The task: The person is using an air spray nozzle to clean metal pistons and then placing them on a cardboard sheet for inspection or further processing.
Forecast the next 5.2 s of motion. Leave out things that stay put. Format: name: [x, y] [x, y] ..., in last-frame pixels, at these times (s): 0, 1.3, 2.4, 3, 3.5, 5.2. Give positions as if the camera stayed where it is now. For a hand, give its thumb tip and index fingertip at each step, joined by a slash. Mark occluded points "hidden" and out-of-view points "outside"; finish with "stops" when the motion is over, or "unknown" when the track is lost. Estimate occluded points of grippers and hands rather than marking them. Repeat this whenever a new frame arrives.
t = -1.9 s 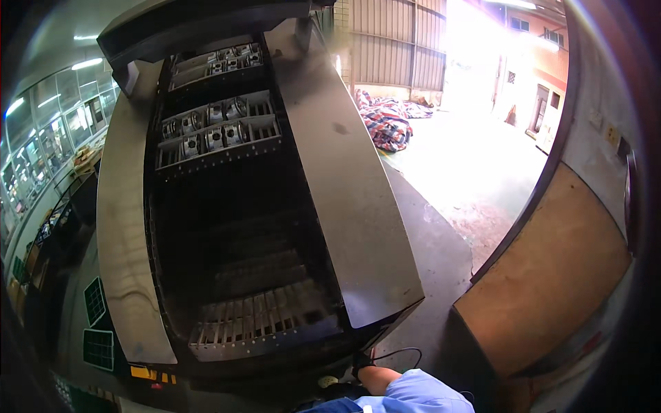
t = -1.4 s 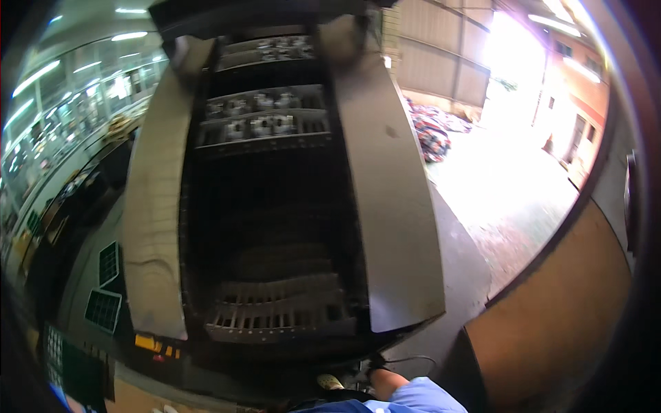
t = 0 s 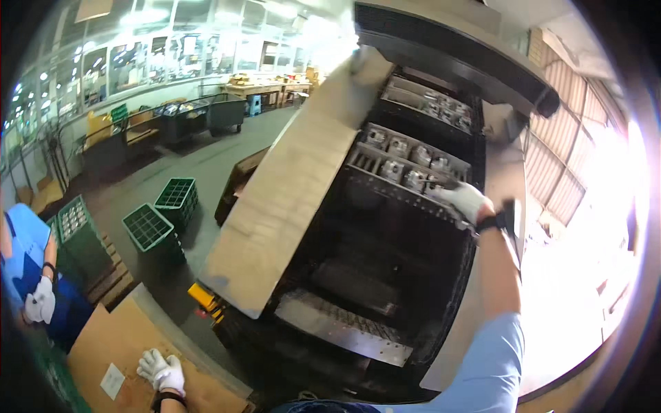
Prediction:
air spray gun: [446, 187] [494, 218] [327, 356] [384, 317] [473, 297] [307, 335]
metal piston: [391, 170] [386, 168] [233, 307] [135, 373] [130, 371] [130, 371]
metal piston: [415, 180] [415, 180] [415, 180] [415, 180] [415, 180] [165, 385]
left hand: [170, 361]/[153, 356] [385, 169]/[380, 166] [228, 298]/[231, 282] [144, 371]/[119, 355] [404, 189]/[386, 181] [180, 391]/[164, 373]
right hand: [444, 191]/[451, 207] [490, 226]/[491, 237] [320, 368]/[324, 368] [378, 334]/[372, 320] [463, 306]/[463, 313] [305, 356]/[297, 334]

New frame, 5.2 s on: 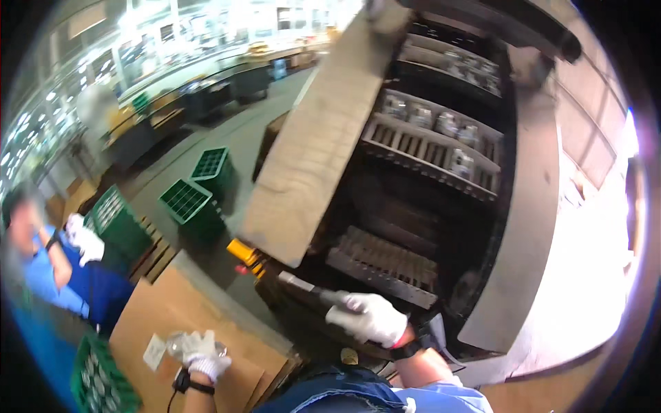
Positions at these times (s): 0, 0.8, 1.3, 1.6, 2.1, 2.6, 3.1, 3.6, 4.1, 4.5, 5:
air spray gun: [333, 298] [516, 212] [458, 244] [388, 278] [272, 353] [481, 154] [518, 210] [523, 208] [439, 237] [345, 292] [256, 343]
metal piston: [463, 164] [458, 163] [407, 186] [324, 223] [143, 341] [160, 369] [159, 371] [157, 373] [156, 375] [156, 375] hidden
metal piston: [420, 116] [420, 116] [420, 116] [420, 116] [420, 116] [420, 116] [420, 116] [424, 122] [376, 181] [270, 250] [140, 312]
left hand: [223, 355]/[210, 340] [463, 173]/[452, 150] [385, 180]/[416, 182] [297, 217]/[330, 212] [153, 341]/[142, 326] [148, 358]/[138, 357] [387, 155]/[381, 125] [420, 126]/[414, 111] [356, 177]/[387, 176] [257, 243]/[282, 234] [141, 313]/[126, 299]
right hand: [330, 318]/[325, 298] [507, 219]/[503, 227] [442, 255]/[445, 263] [371, 293]/[374, 295] [267, 366]/[268, 360] [466, 168]/[467, 176] [511, 222]/[512, 231] [514, 218]/[512, 227] [420, 255]/[421, 261] [335, 310]/[337, 317] [251, 361]/[260, 358]

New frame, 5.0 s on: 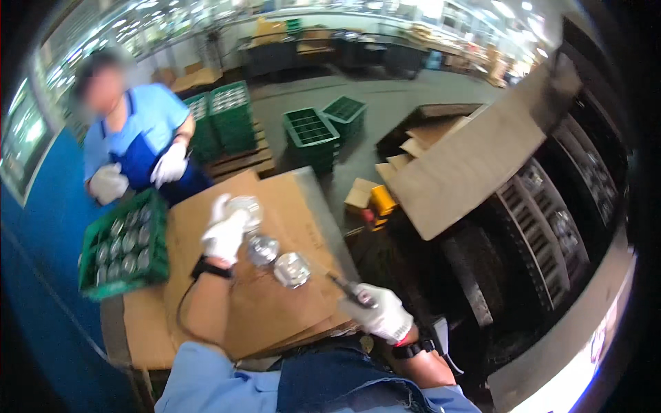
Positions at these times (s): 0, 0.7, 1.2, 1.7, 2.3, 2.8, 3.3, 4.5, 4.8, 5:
air spray gun: [355, 293] [573, 300] [558, 321] [547, 316] [442, 312] [359, 294] [564, 322] [506, 303] [457, 289] [390, 309]
metal piston: [562, 224] [562, 224] [554, 225] [557, 237] [389, 214] [214, 257] hidden hidden [165, 216] [165, 216]
metal piston: [568, 246] [568, 246] [568, 246] [568, 246] [568, 246] [568, 246] [568, 246] [487, 225] [399, 214] [311, 230]
left hand: [244, 214]/[233, 195] [405, 182]/[405, 161] [555, 218]/[543, 208] [537, 226]/[539, 212] [358, 194]/[382, 195] [232, 265]/[227, 247] [411, 199]/[403, 171] [472, 209]/[495, 222] [380, 204]/[397, 204] [305, 233]/[295, 211]
right hand: [344, 306]/[348, 306] [568, 301]/[563, 308] [552, 320]/[544, 325] [538, 315]/[529, 320] [425, 319]/[422, 325] [351, 307]/[349, 295] [554, 320]/[548, 328] [487, 306]/[482, 310] [435, 302]/[430, 305] [379, 316]/[372, 317]

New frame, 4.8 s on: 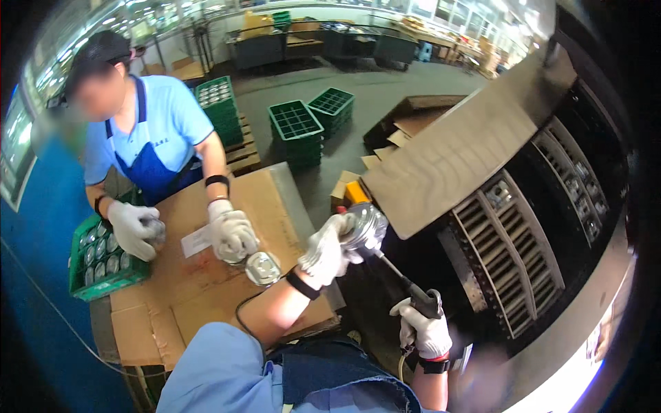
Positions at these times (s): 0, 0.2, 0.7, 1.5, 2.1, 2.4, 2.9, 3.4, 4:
air spray gun: [421, 299] [354, 315] [505, 262] [518, 344] [481, 305] [450, 303] [404, 291] [293, 314] [315, 306]
metal piston: [362, 228] [283, 241] [217, 263] stops
metal piston: [499, 194] [499, 194] [499, 194] [497, 193] [455, 216] [420, 228] [306, 220] [185, 260] hidden
left hand: [347, 216]/[365, 216] [278, 243]/[271, 220] [216, 248]/[209, 232] [495, 203]/[501, 180] [452, 201]/[471, 210] [412, 209]/[434, 221] [286, 210]/[306, 206] [179, 257]/[179, 249] [187, 241]/[185, 236]
right hand: [398, 310]/[394, 313] [343, 321]/[339, 321] [488, 264]/[483, 268] [508, 342]/[505, 343] [467, 309]/[458, 309] [432, 309]/[424, 309] [381, 305]/[375, 306] [288, 329]/[289, 325] [307, 323]/[316, 320]

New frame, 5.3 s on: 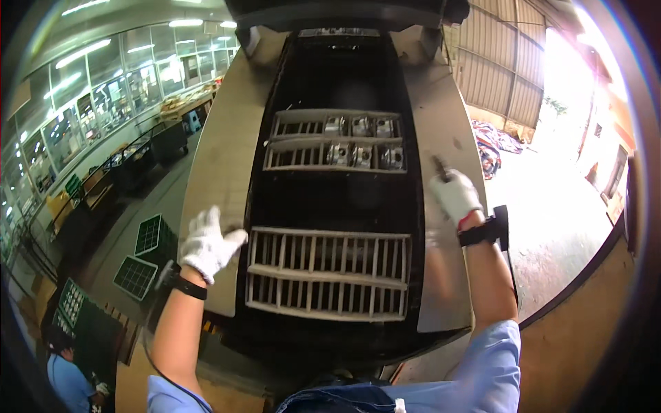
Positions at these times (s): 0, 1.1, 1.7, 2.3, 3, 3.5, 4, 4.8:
air spray gun: [443, 172] [424, 195] [422, 200] [306, 299] [249, 362] [433, 213] [431, 223] [301, 310]
metal piston: [338, 155] [327, 158] [328, 170] [229, 267] [149, 380] hidden hidden [149, 390]
metal piston: [362, 156] [362, 156] [362, 156] [362, 156] [362, 156] [362, 156] [356, 165] [182, 304]
left hand: [235, 237]/[214, 215] [324, 165]/[310, 159] [321, 176]/[326, 169] [240, 274]/[233, 266] [167, 380]/[139, 369] [231, 250]/[212, 229] [355, 169]/[341, 173] [185, 304]/[184, 296]
right hand: [422, 188]/[426, 194] [421, 205]/[423, 213] [411, 213]/[414, 221] [295, 317]/[302, 318] [249, 376]/[252, 371] [420, 220]/[422, 227] [419, 231]/[420, 236] [290, 335]/[293, 339]

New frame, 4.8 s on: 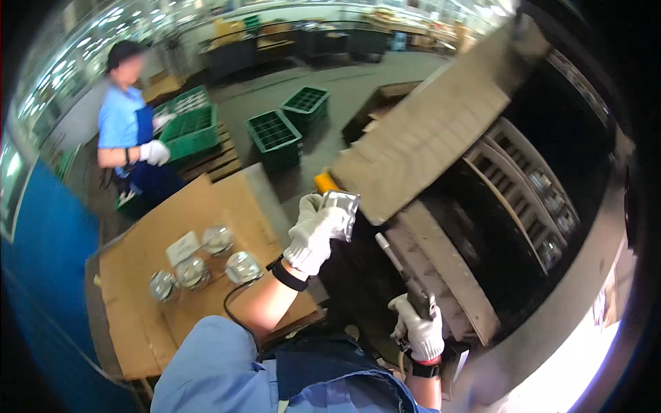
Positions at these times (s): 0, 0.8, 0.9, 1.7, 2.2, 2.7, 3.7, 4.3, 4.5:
air spray gun: [418, 297] [427, 281] [450, 280] [535, 323] [486, 288] [385, 270] [551, 300] [543, 302] [520, 286]
metal piston: [340, 215] [213, 278] [214, 279] [222, 291] [222, 291] [222, 291] hidden hidden hidden
metal piston: [549, 253] [549, 253] [549, 253] [542, 251] [490, 213] [314, 211] hidden hidden hidden
metal piston: [539, 181] [539, 181] [539, 181] [539, 181] [539, 181] [539, 181] [539, 181] [524, 183] [491, 193]
left hand: [333, 209]/[336, 201] [238, 278]/[224, 250] [238, 268]/[223, 241] [539, 257]/[533, 251] [483, 223]/[487, 203] [320, 210]/[314, 211] [446, 180]/[448, 144] [525, 173]/[523, 171] [472, 175]/[497, 189]
right hand: [392, 307]/[389, 310] [409, 289]/[407, 291] [434, 283]/[431, 286] [525, 332]/[527, 326] [470, 290]/[468, 291] [363, 291]/[363, 291] [541, 296]/[536, 303] [533, 302]/[527, 303] [506, 286]/[498, 290]

